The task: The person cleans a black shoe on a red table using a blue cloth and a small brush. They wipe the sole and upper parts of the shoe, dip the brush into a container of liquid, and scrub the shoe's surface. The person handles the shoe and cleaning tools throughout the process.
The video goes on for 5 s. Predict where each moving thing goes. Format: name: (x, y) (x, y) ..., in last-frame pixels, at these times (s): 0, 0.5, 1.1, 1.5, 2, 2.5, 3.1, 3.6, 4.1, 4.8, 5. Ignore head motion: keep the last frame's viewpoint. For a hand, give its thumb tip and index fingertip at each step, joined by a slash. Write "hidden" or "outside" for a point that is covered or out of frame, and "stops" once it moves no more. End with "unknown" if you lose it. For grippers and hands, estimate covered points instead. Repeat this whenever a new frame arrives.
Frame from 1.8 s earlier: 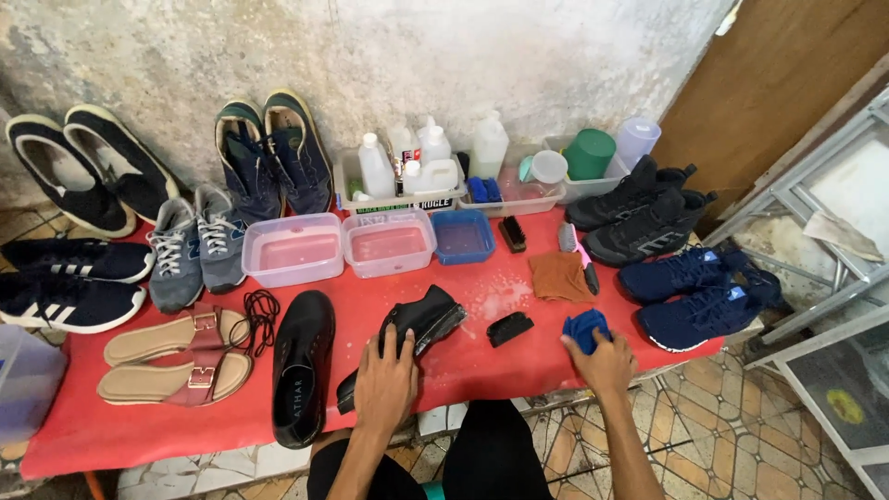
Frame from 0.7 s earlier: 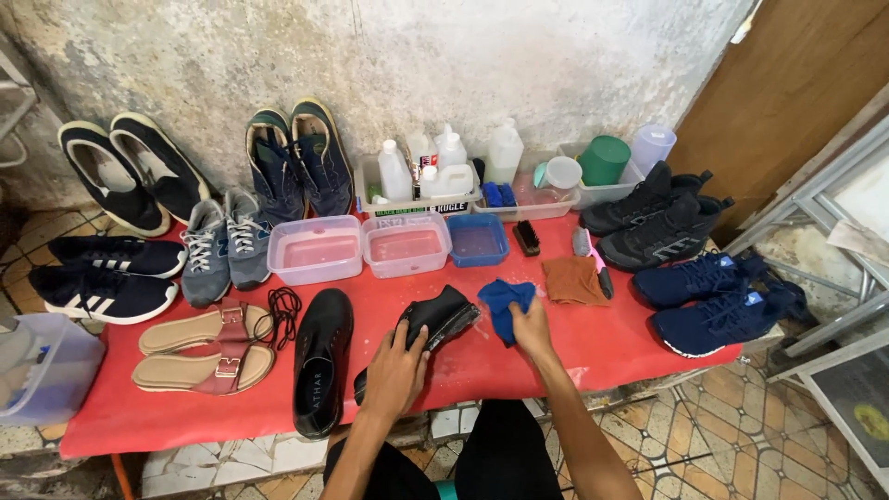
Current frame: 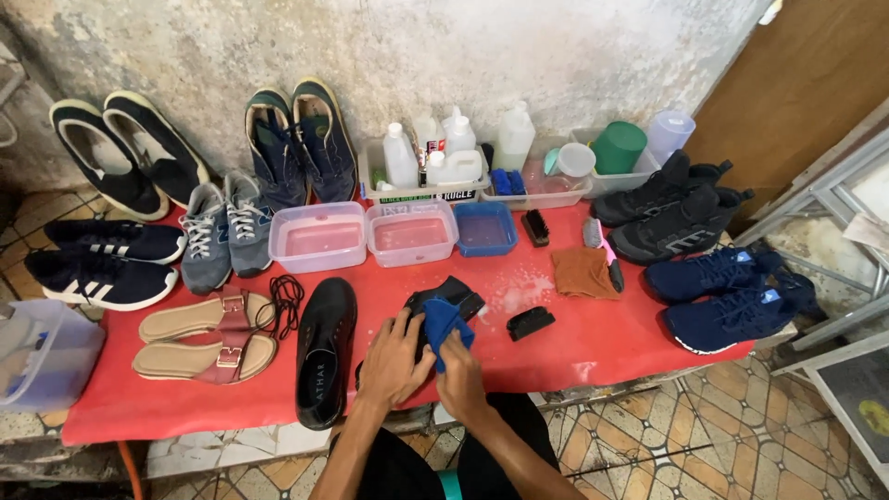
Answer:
blue cloth: (446, 325) (474, 339) (476, 302) (436, 336) (455, 316) (480, 304) (493, 310) (476, 296) (433, 345) (466, 305) (444, 326)
left hand: (429, 350)/(418, 316) (422, 341)/(418, 319) (424, 367)/(418, 319) (427, 354)/(418, 320) (421, 346)/(420, 321) (428, 358)/(419, 319) (419, 353)/(408, 317) (411, 367)/(420, 316) stops
right hand: (448, 368)/(433, 345) (489, 338)/(490, 328) (482, 338)/(472, 310) (432, 360)/(431, 356) (476, 325)/(465, 315) (487, 319)/(488, 298) (513, 308)/(514, 305) (493, 326)/(475, 300) (447, 373)/(432, 359) (466, 332)/(458, 313) (453, 359)/(436, 333)

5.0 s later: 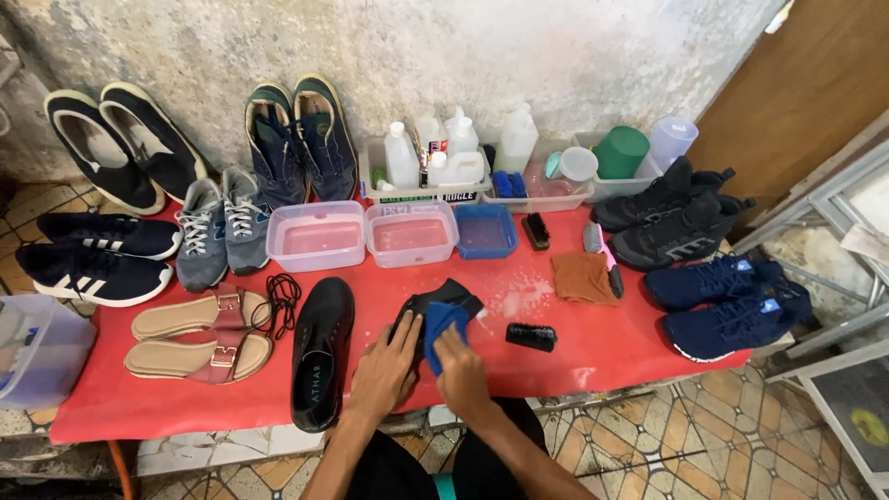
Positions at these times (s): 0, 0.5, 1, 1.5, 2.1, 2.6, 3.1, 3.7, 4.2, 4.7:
blue cloth: (443, 328) (505, 289) (436, 341) (602, 306) (616, 335) stops
small black brush: (531, 336) (531, 336) (531, 336) (531, 336) (551, 343) (552, 334) (522, 334) (507, 335) (469, 276) (382, 205)
left hand: (405, 372)/(414, 314) (405, 370)/(418, 316) (408, 372)/(415, 315) (409, 370)/(418, 316) (404, 375)/(412, 315) (399, 368)/(394, 330) (402, 367)/(401, 332) (399, 353)/(397, 329) stops
right hand: (451, 361)/(435, 335) (505, 309)/(503, 295) (447, 379)/(434, 347) (607, 325)/(596, 320) (537, 354)/(554, 320) (543, 343)/(547, 320) (527, 345)/(515, 319) (495, 360)/(501, 334) (503, 312)/(519, 287) (416, 237)/(415, 209)

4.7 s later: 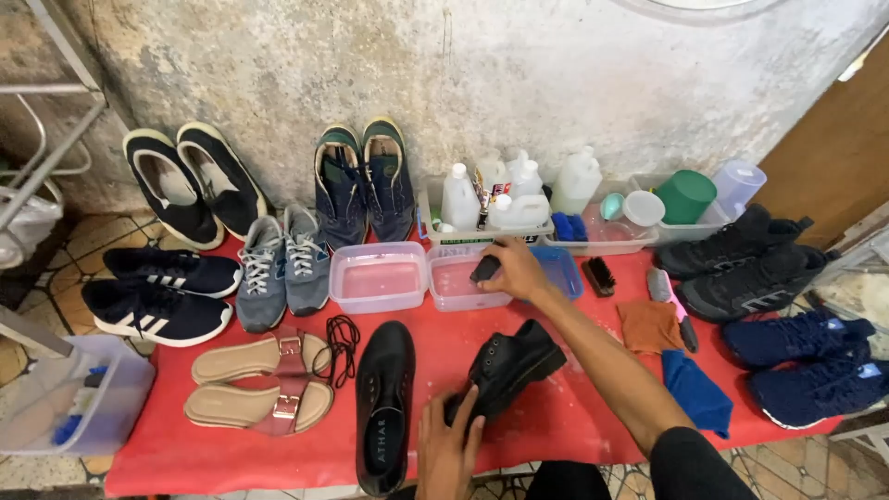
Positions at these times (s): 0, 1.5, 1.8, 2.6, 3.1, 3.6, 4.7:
small black brush: (486, 268) (533, 378) (539, 395) (527, 410) (499, 429) (520, 412) (542, 400)
left hand: (483, 420)/(478, 389) (478, 420)/(469, 395) (470, 420)/(474, 394) (475, 424)/(478, 399) (461, 452)/(476, 401) (467, 437)/(468, 399) (471, 436)/(468, 398)
right hand: (484, 286)/(483, 258) (522, 397)/(531, 360) (513, 412)/(527, 377) (508, 425)/(519, 385) (476, 458)/(486, 412) (489, 423)/(511, 387) (510, 411)/(533, 382)

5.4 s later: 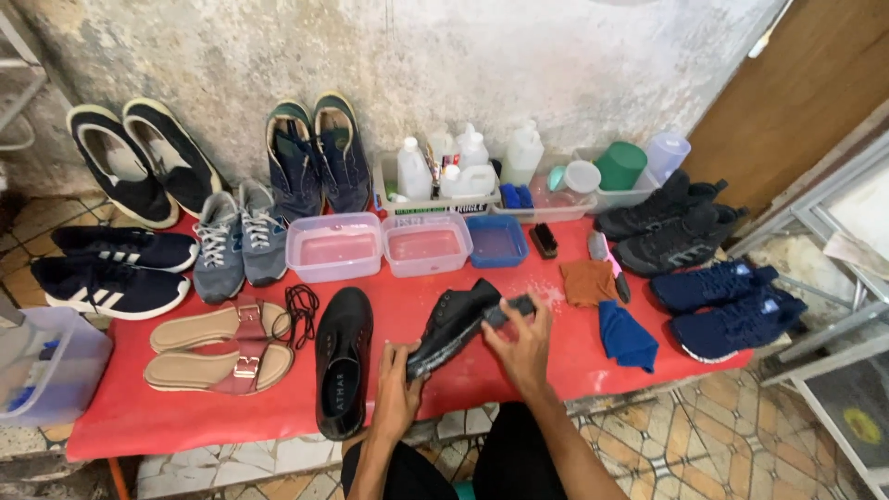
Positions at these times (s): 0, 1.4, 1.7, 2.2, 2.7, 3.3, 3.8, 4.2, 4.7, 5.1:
small black brush: (508, 310) (449, 363) (455, 359) (473, 335) (493, 323) (513, 315) (492, 321) (456, 352) (461, 354) (469, 352)
right hand: (485, 327)/(502, 304) (431, 391)/(445, 347) (439, 383)/(453, 342) (454, 360)/(466, 328) (473, 340)/(492, 315) (488, 333)/(506, 309) (470, 341)/(482, 316) (438, 382)/(446, 346) (436, 380)/(449, 346) (446, 374)/(460, 344)

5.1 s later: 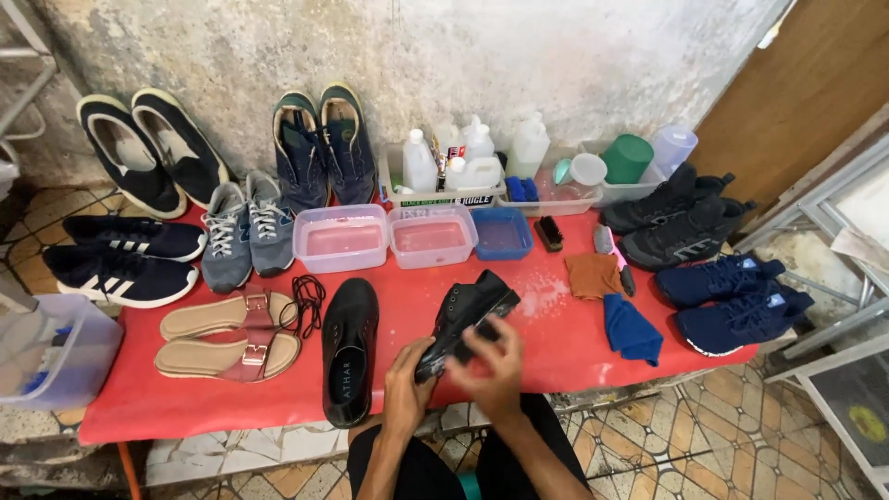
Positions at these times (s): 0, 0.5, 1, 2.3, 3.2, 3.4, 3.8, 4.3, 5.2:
small black brush: (474, 340) (452, 362) (447, 365) (457, 355) (475, 350) (476, 348) (485, 338) (463, 363) (489, 339)
right hand: (451, 362)/(465, 332) (431, 388)/(443, 356) (426, 393)/(436, 357) (440, 388)/(445, 350) (458, 385)/(465, 344) (458, 373)/(467, 340) (471, 359)/(479, 333) (446, 394)/(454, 356) (472, 363)/(482, 330)

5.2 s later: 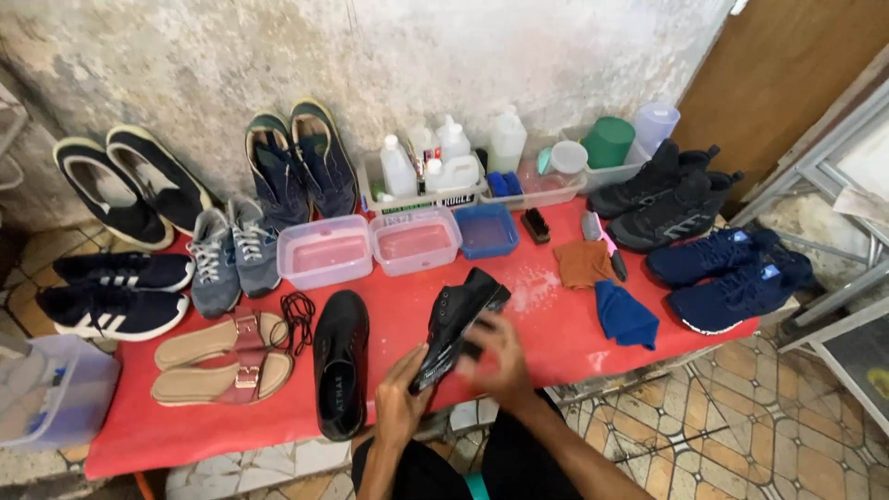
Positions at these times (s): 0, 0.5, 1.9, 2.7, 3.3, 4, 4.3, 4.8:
small black brush: (475, 342) (460, 361) (476, 334) (481, 332) (481, 333) (477, 338) (478, 336) (466, 347)
right hand: (460, 367)/(468, 333) (448, 394)/(450, 356) (464, 351)/(475, 323) (468, 348)/(480, 321) (467, 356)/(474, 325) (465, 360)/(471, 330) (464, 354)/(474, 325) (460, 373)/(462, 338)

